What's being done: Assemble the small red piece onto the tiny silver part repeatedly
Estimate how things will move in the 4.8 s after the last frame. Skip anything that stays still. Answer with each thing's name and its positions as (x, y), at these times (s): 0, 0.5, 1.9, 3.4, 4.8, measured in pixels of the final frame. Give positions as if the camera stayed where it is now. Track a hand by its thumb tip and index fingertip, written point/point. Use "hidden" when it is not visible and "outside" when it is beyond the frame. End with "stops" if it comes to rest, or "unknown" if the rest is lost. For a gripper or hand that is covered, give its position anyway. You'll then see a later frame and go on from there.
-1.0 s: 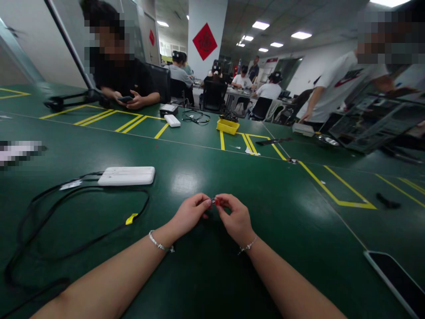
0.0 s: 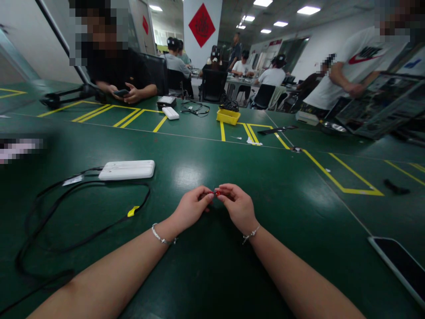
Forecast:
right hand: (219, 197)/(220, 188) (219, 197)/(222, 189) (219, 195)/(212, 193) stops

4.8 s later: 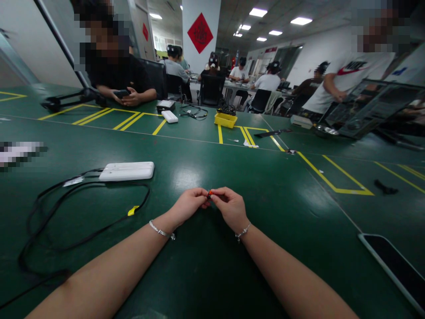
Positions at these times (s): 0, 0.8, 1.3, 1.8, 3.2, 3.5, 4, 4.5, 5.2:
small red cap piece: (210, 192) (217, 189) hidden hidden hidden hidden hidden (310, 203) hidden
right hand: (213, 197)/(211, 194) (221, 192)/(219, 189) (291, 194)/(290, 197) (307, 200)/(306, 201) unknown

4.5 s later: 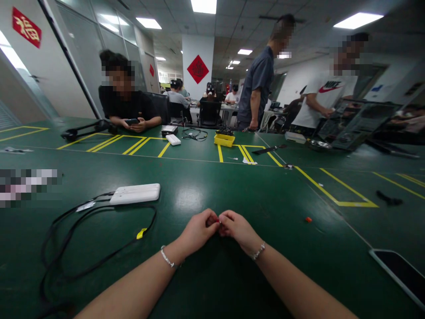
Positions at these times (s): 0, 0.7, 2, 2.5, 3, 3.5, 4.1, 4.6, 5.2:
small red cap piece: (308, 219) hidden (219, 211) (218, 211) (218, 213) (219, 214) (219, 215) (234, 210) (267, 216)
tiny silver metal part: hidden (214, 213) (214, 213) (214, 213) (215, 215) (215, 213) (215, 215) (230, 211) (268, 215)
left hand: (218, 224)/(218, 223) (213, 214)/(213, 212) (215, 215)/(214, 214) (215, 214)/(214, 214) (215, 216)/(213, 216) (215, 218)/(215, 213) (210, 218)/(213, 217) (213, 218)/(215, 212) (213, 220)/(217, 219)
right hand: (219, 217)/(220, 221) (273, 214)/(271, 216) (223, 216)/(216, 209) (223, 216)/(216, 209) (223, 219)/(216, 212) (222, 218)/(217, 210) (222, 220)/(217, 215) (238, 215)/(232, 209) (302, 219)/(300, 216)

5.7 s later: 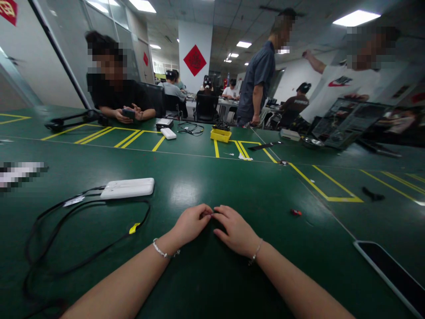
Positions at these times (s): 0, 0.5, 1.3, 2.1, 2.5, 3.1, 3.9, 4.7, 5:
small red cap piece: (299, 214) (299, 214) (299, 214) (299, 214) (264, 210) (216, 205) (214, 209) stops
tiny silver metal part: (294, 212) (271, 209) (233, 204) (215, 217) (211, 208) (209, 207) (209, 209) stops
left hand: (209, 216)/(214, 215) (209, 217)/(213, 215) (212, 216)/(214, 215) (207, 216)/(209, 220) (205, 210)/(206, 215) (205, 208)/(206, 213) (205, 210)/(206, 215) stops
right hand: (218, 228)/(213, 213) (278, 204)/(275, 195) (238, 209)/(232, 202) (219, 218)/(217, 206) (291, 212)/(289, 210) (217, 213)/(217, 204) (217, 212)/(213, 210) (214, 214)/(209, 205) (215, 215)/(207, 206)

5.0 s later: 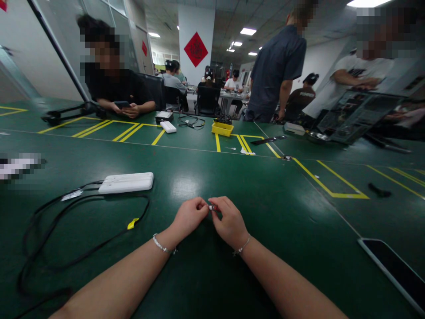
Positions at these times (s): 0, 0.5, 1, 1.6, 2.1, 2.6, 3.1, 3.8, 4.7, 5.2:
left hand: (207, 207)/(206, 213) (207, 210)/(206, 216) (210, 209)/(211, 214) (210, 207)/(211, 213) (209, 205)/(213, 211) (208, 205)/(213, 205) (208, 209)/(212, 205) (211, 213)/(213, 207) (211, 212)/(214, 212) (210, 213)/(214, 212)
right hand: (216, 211)/(208, 202) (216, 214)/(209, 209) (217, 214)/(211, 207) (215, 213)/(209, 205) (215, 208)/(210, 204) (214, 206)/(212, 200) (213, 209)/(214, 205) (213, 211)/(215, 207) (306, 212)/(304, 212) (310, 208)/(313, 207)

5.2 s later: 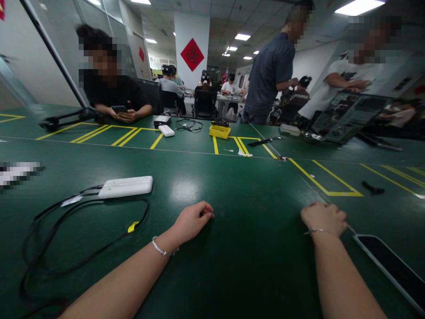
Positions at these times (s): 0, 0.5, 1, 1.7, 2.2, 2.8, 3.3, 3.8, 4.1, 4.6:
small red cap piece: hidden (311, 217) (311, 217) (311, 217) (311, 217) (255, 212) (219, 209) stops
tiny silver metal part: hidden (315, 216) (277, 211) (229, 204) (216, 214) (214, 209) stops
right hand: (306, 207)/(309, 206) (225, 216)/(220, 205) (306, 209)/(305, 208) (236, 209)/(233, 201) (220, 214)/(216, 211) (290, 207)/(287, 207) (220, 213)/(219, 209) stops

